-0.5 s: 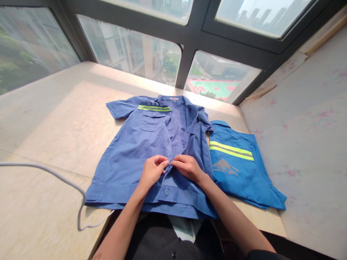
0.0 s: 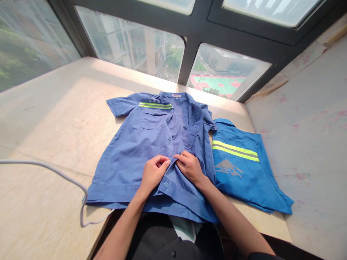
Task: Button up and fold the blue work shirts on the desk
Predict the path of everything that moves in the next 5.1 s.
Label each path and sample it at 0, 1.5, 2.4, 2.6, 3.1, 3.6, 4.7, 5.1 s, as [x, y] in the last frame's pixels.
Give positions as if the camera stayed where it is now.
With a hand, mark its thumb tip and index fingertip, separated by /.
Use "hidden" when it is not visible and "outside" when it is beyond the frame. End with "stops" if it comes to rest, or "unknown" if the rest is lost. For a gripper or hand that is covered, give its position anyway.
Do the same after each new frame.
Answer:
left hand: [170, 161]/[169, 162] [176, 172]/[171, 164] [167, 169]/[169, 163] [167, 169]/[170, 164] [168, 167]/[169, 164] [169, 165]/[164, 158] [156, 182]/[161, 171] [152, 180]/[149, 166]
right hand: [176, 159]/[172, 158] [174, 164]/[169, 162] [174, 163]/[169, 164] [175, 163]/[169, 165] [175, 163]/[172, 163] [171, 170]/[172, 165] [169, 178]/[170, 164] [180, 226]/[176, 189]

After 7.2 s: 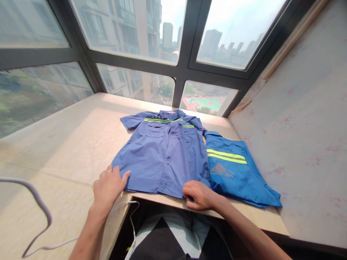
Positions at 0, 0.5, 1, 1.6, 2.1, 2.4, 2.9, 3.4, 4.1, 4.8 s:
left hand: [128, 171]/[119, 172] [134, 171]/[126, 164] [166, 152]/[167, 149] [166, 152]/[167, 151] [166, 153]/[167, 152] [167, 151]/[169, 152] [168, 151]/[169, 151] [166, 148]/[168, 149] stops
right hand: [190, 200]/[188, 201] [185, 202]/[181, 203] [177, 157]/[167, 150] [173, 153]/[167, 151] [174, 152]/[169, 151] [176, 151]/[172, 152] [171, 148]/[170, 151] [172, 150]/[169, 152] [173, 149]/[169, 149] [172, 149]/[166, 148]

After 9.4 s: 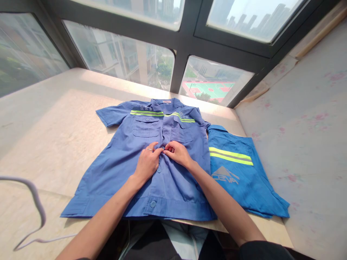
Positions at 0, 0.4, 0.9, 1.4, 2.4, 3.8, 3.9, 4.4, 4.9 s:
left hand: [157, 154]/[163, 150] [157, 155]/[162, 152] [157, 158]/[162, 152] [164, 163]/[162, 150] [161, 162]/[162, 148] [161, 161]/[161, 148] stops
right hand: [164, 152]/[166, 152] [166, 151]/[164, 151] [166, 150]/[161, 147] [166, 150]/[161, 146] [168, 148]/[164, 146] [170, 146]/[164, 146] [170, 147]/[164, 146] [170, 147]/[164, 147] [167, 173]/[163, 161]

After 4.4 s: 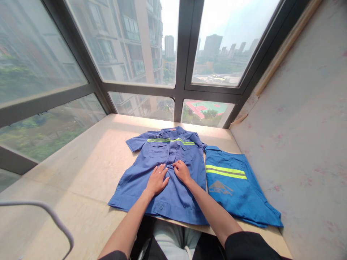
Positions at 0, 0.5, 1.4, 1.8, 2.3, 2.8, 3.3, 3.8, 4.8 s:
left hand: [168, 178]/[168, 169] [167, 178]/[167, 169] [171, 197]/[160, 179] [164, 164]/[165, 160] [165, 152]/[168, 151] [162, 142]/[162, 140] [162, 131]/[160, 128] [162, 136]/[160, 133] [173, 196]/[162, 183]
right hand: [175, 167]/[171, 166] [175, 187]/[171, 178] [191, 204]/[189, 198] [175, 168]/[172, 162] [171, 154]/[165, 150] [175, 155]/[172, 155] [175, 154]/[173, 157] [174, 155]/[172, 156] [177, 151]/[174, 151]

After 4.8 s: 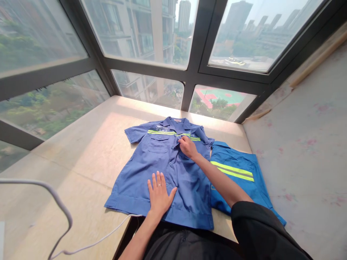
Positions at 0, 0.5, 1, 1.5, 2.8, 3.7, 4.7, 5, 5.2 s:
left hand: [174, 187]/[163, 173] [167, 175]/[163, 172] [173, 149]/[174, 147] [170, 149]/[172, 149] [174, 145]/[171, 146] [176, 147]/[173, 146] [174, 149]/[172, 146] stops
right hand: [182, 143]/[179, 143] [175, 149]/[172, 150] [178, 149]/[176, 149] [175, 148]/[173, 149] stops

